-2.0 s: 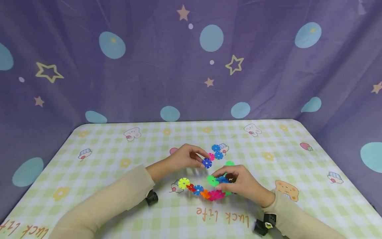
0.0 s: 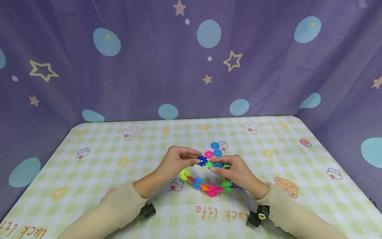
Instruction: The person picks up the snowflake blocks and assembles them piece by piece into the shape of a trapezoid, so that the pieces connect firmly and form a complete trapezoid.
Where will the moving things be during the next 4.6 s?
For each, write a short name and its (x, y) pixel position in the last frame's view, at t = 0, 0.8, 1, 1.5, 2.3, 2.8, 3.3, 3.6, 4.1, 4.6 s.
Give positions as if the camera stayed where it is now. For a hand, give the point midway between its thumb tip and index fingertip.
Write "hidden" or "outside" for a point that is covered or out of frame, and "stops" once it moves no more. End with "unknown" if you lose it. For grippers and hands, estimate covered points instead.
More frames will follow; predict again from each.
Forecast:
multicolored snowflake block assembly: (213, 191) (213, 190) (214, 190) (215, 190) (215, 190) (213, 196) (214, 206) (217, 213) stops
dark blue snowflake block: (202, 160) (203, 164) (201, 165) (202, 165) (204, 165) (202, 170) (203, 181) (203, 189) (202, 177) (201, 175)
left hand: (197, 158) (197, 162) (197, 163) (198, 165) (199, 164) (197, 169) (197, 180) (196, 186) (196, 174) (195, 172)
right hand: (205, 166) (205, 168) (205, 170) (206, 170) (206, 169) (205, 174) (207, 183) (207, 189) (204, 179) (199, 177)

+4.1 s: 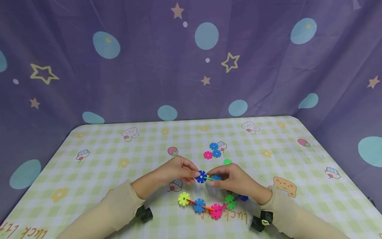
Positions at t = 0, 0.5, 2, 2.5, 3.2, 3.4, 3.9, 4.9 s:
dark blue snowflake block: (201, 177) (200, 175) (197, 190) (202, 180) (202, 180) (202, 179) (204, 177) (206, 173)
light green snowflake block: (227, 161) (227, 161) (228, 163) (224, 161) (213, 160) (208, 160) (195, 164) (198, 167)
left hand: (195, 174) (194, 173) (225, 163) (223, 161) (211, 163) (206, 160) (192, 163) (194, 169)
right hand: (203, 179) (198, 177) (197, 188) (201, 181) (201, 179) (201, 179) (201, 178) (202, 175)

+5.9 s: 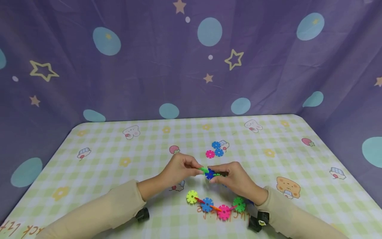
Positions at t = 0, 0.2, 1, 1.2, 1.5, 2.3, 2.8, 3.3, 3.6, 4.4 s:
multicolored snowflake block assembly: (224, 212) (225, 211) (225, 213) (230, 211) (233, 207) (233, 203) (233, 202) (233, 203) (233, 202) (228, 199)
dark blue snowflake block: (210, 174) (211, 173) (215, 174) (220, 171) (224, 167) (229, 161) (230, 160) (230, 161) (227, 161) (213, 161)
light green snowflake block: (205, 170) (206, 169) (207, 169) (213, 167) (217, 163) (223, 155) (225, 154) (225, 155) (221, 156) (207, 157)
teal green snowflake block: hidden hidden hidden hidden (222, 174) (222, 174) (222, 173) (215, 169) (207, 162) (194, 153)
left hand: (199, 171) (200, 170) (199, 165) (197, 162) (199, 164) (218, 170) (220, 173) (212, 169) (203, 161) (189, 151)
right hand: (204, 174) (204, 174) (208, 174) (213, 172) (218, 169) (223, 163) (224, 162) (224, 163) (221, 163) (208, 162)

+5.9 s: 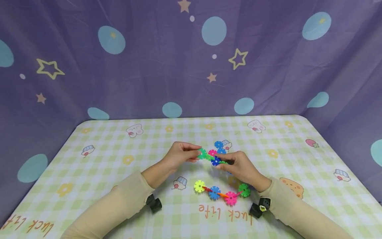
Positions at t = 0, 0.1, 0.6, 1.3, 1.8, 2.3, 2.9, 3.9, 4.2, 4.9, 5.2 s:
multicolored snowflake block assembly: (231, 199) (231, 198) (231, 198) (230, 198) (229, 198) (219, 198) (202, 205) (206, 207) (207, 205) stops
dark blue snowflake block: (216, 161) (216, 161) (216, 161) (217, 161) (216, 160) (210, 159) (209, 172) (229, 174) stops
light green snowflake block: (209, 157) (209, 157) (209, 159) (210, 158) (210, 156) (205, 155) (205, 165) (228, 165) stops
teal green snowflake block: (202, 154) (202, 154) (202, 156) (203, 156) (204, 154) (199, 151) (201, 158) (226, 158) (229, 158) stops
left hand: (197, 151) (196, 151) (196, 152) (197, 152) (198, 151) (193, 147) (196, 154) (208, 149) (209, 152) (209, 155) (206, 152)
right hand: (210, 162) (210, 162) (211, 163) (211, 162) (211, 161) (205, 159) (206, 165) (224, 160) stops

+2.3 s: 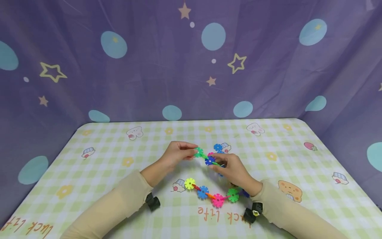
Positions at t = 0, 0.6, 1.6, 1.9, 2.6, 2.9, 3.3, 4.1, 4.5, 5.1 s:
multicolored snowflake block assembly: (218, 200) (202, 207) (205, 209) (206, 207) (206, 206) (206, 206) (201, 205) (176, 193) (172, 188) (170, 183)
dark blue snowflake block: (209, 161) (208, 174) (228, 176) (231, 176) (231, 177) (229, 177) (224, 178) (207, 180) (203, 178) (201, 176)
light green snowflake block: (204, 157) (205, 167) (227, 167) (230, 168) (230, 169) (229, 169) (224, 170) (212, 174) (209, 171) (207, 169)
teal green snowflake block: (199, 153) (200, 160) (225, 160) (228, 160) (229, 162) (228, 161) (224, 162) (215, 167) (213, 165) (212, 164)
pink snowflake block: (211, 155) (211, 155) (211, 155) (213, 157) (211, 157) (209, 154) (207, 150) (200, 162) (199, 163) (202, 164)
left hand: (193, 149) (196, 156) (207, 152) (208, 154) (208, 157) (206, 154) (204, 150) (198, 163) (197, 165) (198, 166)
right hand: (204, 161) (205, 167) (223, 162) (226, 161) (224, 160) (224, 161) (220, 162) (213, 168) (211, 167) (209, 166)

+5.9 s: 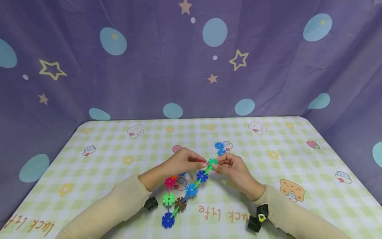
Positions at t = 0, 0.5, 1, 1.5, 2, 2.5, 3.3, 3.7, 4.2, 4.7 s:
dark blue snowflake block: (202, 176) (204, 176) (205, 178) (205, 178) (206, 177) (209, 184) (208, 186) (209, 184) stops
light green snowflake block: (208, 169) (209, 169) (211, 171) (212, 172) (212, 170) (215, 179) (214, 182) (215, 179) stops
teal green snowflake block: (213, 163) (214, 163) (215, 164) (216, 164) (217, 162) (219, 173) (220, 179) stops
pink snowflake block: (207, 163) (206, 163) (207, 166) (208, 166) (209, 165) (211, 172) (211, 174) (213, 172) stops
left hand: (203, 165) (201, 164) (204, 167) (206, 169) (205, 166) (204, 167) (205, 145) (211, 143) (216, 144) (215, 146)
right hand: (210, 165) (210, 162) (210, 164) (211, 164) (212, 163) (211, 170) (208, 176) (209, 173) stops

